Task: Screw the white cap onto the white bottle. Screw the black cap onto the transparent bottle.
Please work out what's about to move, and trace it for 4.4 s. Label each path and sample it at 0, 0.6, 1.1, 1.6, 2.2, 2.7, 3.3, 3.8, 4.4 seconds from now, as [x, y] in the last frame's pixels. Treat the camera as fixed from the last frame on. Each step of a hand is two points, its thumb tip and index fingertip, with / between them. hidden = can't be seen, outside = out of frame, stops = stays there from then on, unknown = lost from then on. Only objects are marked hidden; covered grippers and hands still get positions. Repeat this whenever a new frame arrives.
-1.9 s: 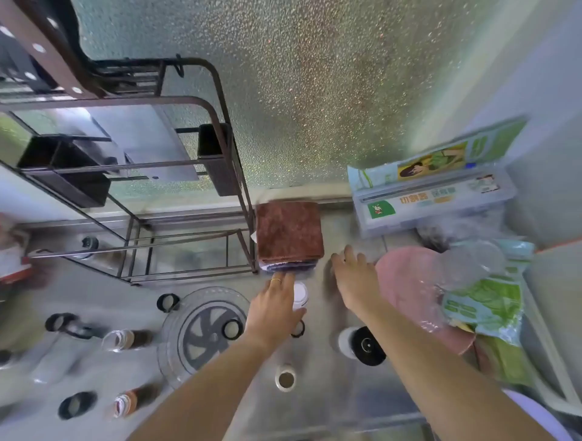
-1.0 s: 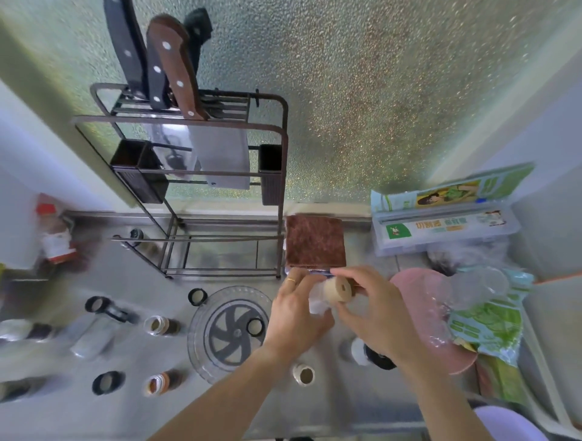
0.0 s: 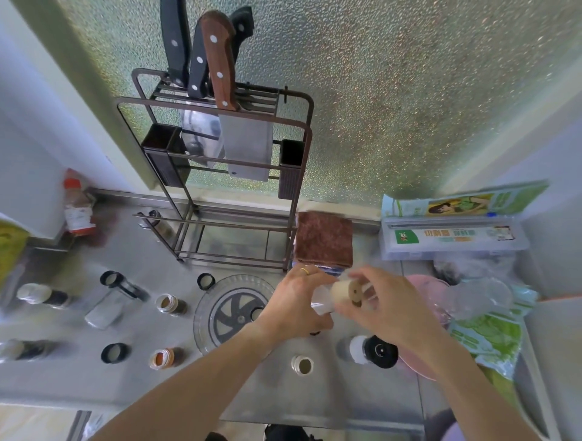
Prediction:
white bottle: [323, 298] [323, 299] [330, 295] [339, 299] stops
clear spice jar with dark label: [302, 366] [302, 366] [302, 366] [302, 366] [304, 366] [299, 353] [289, 365] [289, 374] [305, 386]
black screw cap: [315, 327] [315, 327] [315, 327] [315, 327] [312, 323] [328, 349] [319, 367] [315, 380] [331, 391]
left hand: [330, 318]/[338, 280] [333, 318]/[343, 280] [339, 309]/[347, 280] [311, 313]/[314, 294] [298, 369]/[307, 350] [304, 368]/[302, 342] [308, 378]/[311, 351] [308, 386]/[312, 360] [315, 400]/[318, 377]
right hand: [337, 304]/[346, 284] [347, 291]/[359, 289] [342, 296]/[354, 282] [351, 296]/[354, 286] [315, 339]/[308, 324] [322, 360]/[336, 346] [301, 380]/[320, 351] [316, 375]/[336, 375] [313, 400]/[326, 376]

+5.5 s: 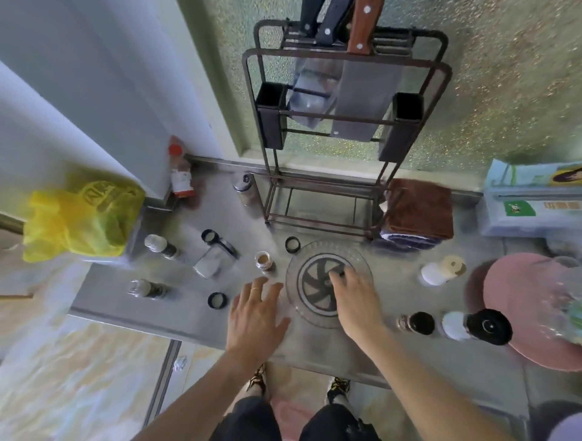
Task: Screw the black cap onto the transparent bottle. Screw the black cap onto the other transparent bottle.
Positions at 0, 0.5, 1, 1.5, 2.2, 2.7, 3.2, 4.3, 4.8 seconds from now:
clear jar of orange spice: hidden [270, 308] [279, 300] [274, 293] [280, 299] [276, 309] [255, 319] hidden [251, 305]
black screw cap: [336, 272] [316, 287] [298, 286] [296, 281] [301, 293] [295, 305] [261, 312] hidden [231, 303]
black screw cap: [217, 300] [217, 300] [217, 300] [217, 300] [217, 300] [217, 300] [217, 300] [220, 275] [167, 279]
left hand: [292, 317]/[283, 283] [272, 313]/[271, 297] [287, 309]/[290, 285] [285, 301]/[287, 272] [287, 308]/[292, 280] [287, 320]/[290, 292] [260, 326]/[262, 307] [211, 283]/[201, 266] [144, 302]/[125, 278]
right hand: [343, 297]/[334, 269] [308, 298]/[304, 277] [296, 303]/[280, 267] [277, 285]/[296, 280] [291, 307]/[302, 285] [285, 314]/[299, 294] [245, 318]/[258, 295] [192, 277]/[202, 256] [140, 291]/[133, 272]

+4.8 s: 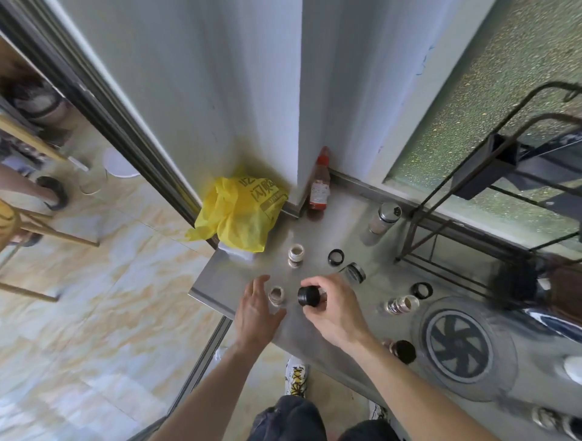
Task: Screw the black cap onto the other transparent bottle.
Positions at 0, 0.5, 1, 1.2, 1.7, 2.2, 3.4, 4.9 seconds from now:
clear jar of dark spice: [276, 296] [291, 316] [341, 329] [351, 335] [358, 339] [349, 330] [372, 342] [372, 342]
black screw cap: [309, 296] [307, 312] [368, 333] [384, 343] [390, 352] [373, 333] [359, 333] [359, 333]
clear labelled spice jar: [296, 256] [296, 256] [296, 256] [296, 256] [296, 256] [296, 256] [295, 257] [390, 334]
black screw cap: [336, 257] [336, 257] [336, 257] [336, 257] [336, 257] [336, 257] [326, 254] [433, 341]
left hand: [285, 312]/[269, 281] [301, 326]/[298, 306] [350, 346]/[356, 324] [362, 353]/[370, 334] [372, 360]/[382, 342] [361, 343]/[371, 326] [302, 257]/[297, 247] [413, 361]/[422, 331]
right hand: [306, 309]/[301, 286] [306, 324]/[299, 297] [358, 349]/[368, 319] [377, 344]/[394, 322] [405, 344]/[415, 360] [362, 337]/[378, 325] [334, 254]/[331, 247] [432, 361]/[429, 332]

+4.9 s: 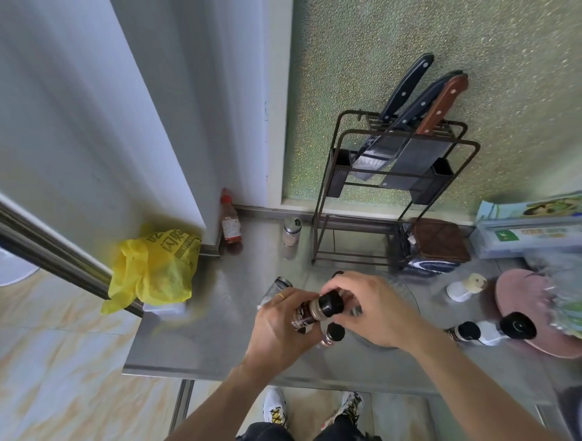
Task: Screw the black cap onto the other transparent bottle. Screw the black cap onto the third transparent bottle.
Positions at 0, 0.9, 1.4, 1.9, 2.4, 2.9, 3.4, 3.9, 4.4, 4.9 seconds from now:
clear labelled spice jar: [306, 315] [304, 319] [268, 309] [239, 318] [244, 316] stops
black screw cap: [331, 304] [328, 308] [286, 295] [242, 308] stops
clear jar of brown spice: [325, 293] [325, 293] [325, 293] [325, 293] [325, 293] [328, 287] [359, 279] [369, 301] [361, 303] [356, 302]
black screw cap: [338, 275] [338, 275] [338, 275] [338, 275] [338, 275] [334, 273] [390, 267] [403, 300] [394, 304] [385, 301]
left hand: [322, 325]/[321, 300] [321, 328]/[321, 302] [284, 311]/[279, 290] [247, 322]/[242, 302] [326, 288]/[322, 261] [332, 288]/[332, 279] [373, 289]/[373, 270] [389, 317]/[393, 291] [377, 320]/[385, 294] [374, 318]/[380, 293]
right hand: [334, 318]/[323, 297] [322, 307]/[330, 289] [284, 311]/[289, 279] [309, 317]/[310, 301] [352, 282]/[350, 266] [336, 276]/[336, 266] [389, 276]/[397, 258] [400, 301]/[407, 287] [397, 304]/[405, 303] [393, 296]/[405, 305]

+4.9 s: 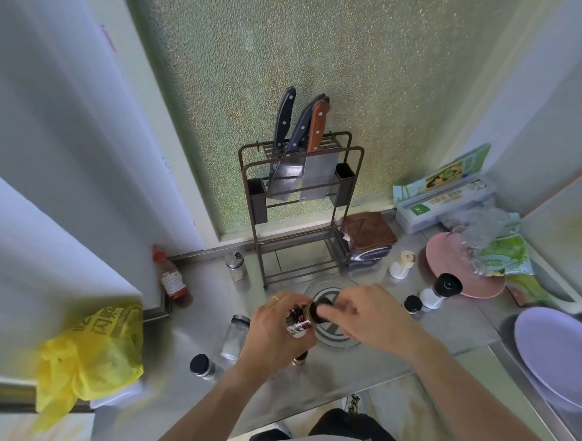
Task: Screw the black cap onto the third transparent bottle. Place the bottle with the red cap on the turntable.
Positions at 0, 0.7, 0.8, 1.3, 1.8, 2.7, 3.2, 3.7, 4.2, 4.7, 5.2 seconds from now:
clear jar of brown spice: [298, 320] [276, 315] [279, 313] [284, 317] stops
black screw cap: [319, 312] [290, 300] [285, 301] [285, 306] stops
sauce bottle with red cap: [171, 278] [171, 278] [171, 278] [171, 273] [170, 273] [332, 273] [328, 275] [324, 271] [331, 268] [331, 268] [331, 273]
glass shaker with steel lid: [236, 265] [236, 265] [236, 265] [236, 265] [236, 265] [236, 265] [236, 265] [236, 262] [228, 274] [352, 289] [343, 281]
left hand: [313, 332]/[311, 307] [287, 315]/[285, 296] [274, 316]/[273, 291] [191, 283]/[171, 288] [181, 276]/[163, 281] [301, 279]/[296, 263] [252, 272]/[235, 264] [242, 265]/[236, 252] [241, 280]/[231, 259] [361, 296]/[360, 266] [335, 273]/[330, 254]
right hand: [319, 308]/[335, 310] [276, 305]/[289, 292] [275, 306]/[285, 292] [277, 310]/[282, 291] [222, 296]/[228, 277] [323, 286]/[331, 274] [319, 294]/[322, 273] [316, 296]/[320, 272] [334, 297]/[340, 271] [353, 309]/[351, 270] [341, 290]/[346, 269]

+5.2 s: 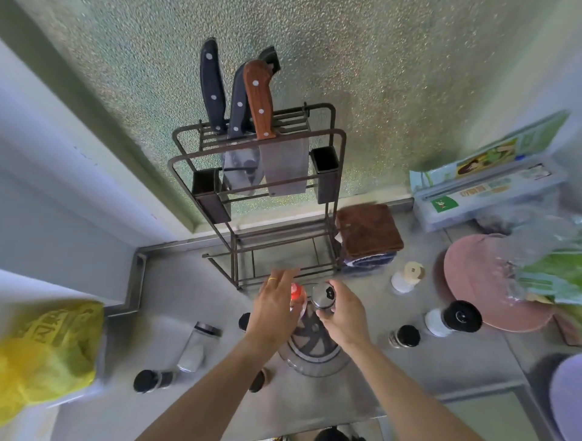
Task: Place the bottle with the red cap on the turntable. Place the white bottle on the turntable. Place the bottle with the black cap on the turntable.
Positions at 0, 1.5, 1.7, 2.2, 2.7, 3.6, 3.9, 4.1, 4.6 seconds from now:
white bottle: [403, 281] [379, 287] [343, 307] [335, 314] stops
cream-white cap: [414, 271] [396, 278] [358, 298] [340, 303] stops
white grinder bottle with black cap: [454, 318] [454, 318] [454, 318] [454, 318] [453, 317] [299, 335] [282, 327] [281, 325] [276, 326]
left hand: [302, 296]/[299, 271] [377, 303]/[386, 282] [355, 325]/[358, 304] [333, 335]/[338, 321] [445, 333]/[453, 312] [274, 352]/[290, 327] [267, 346]/[276, 324] [226, 340]/[241, 321] [199, 340]/[197, 331]
right hand: [315, 312]/[325, 285] [392, 295]/[398, 271] [354, 311]/[356, 287] [340, 316]/[341, 287] [451, 327]/[463, 298] [289, 354]/[296, 317] [275, 342]/[282, 309] [277, 346]/[285, 309] [287, 388]/[296, 360]

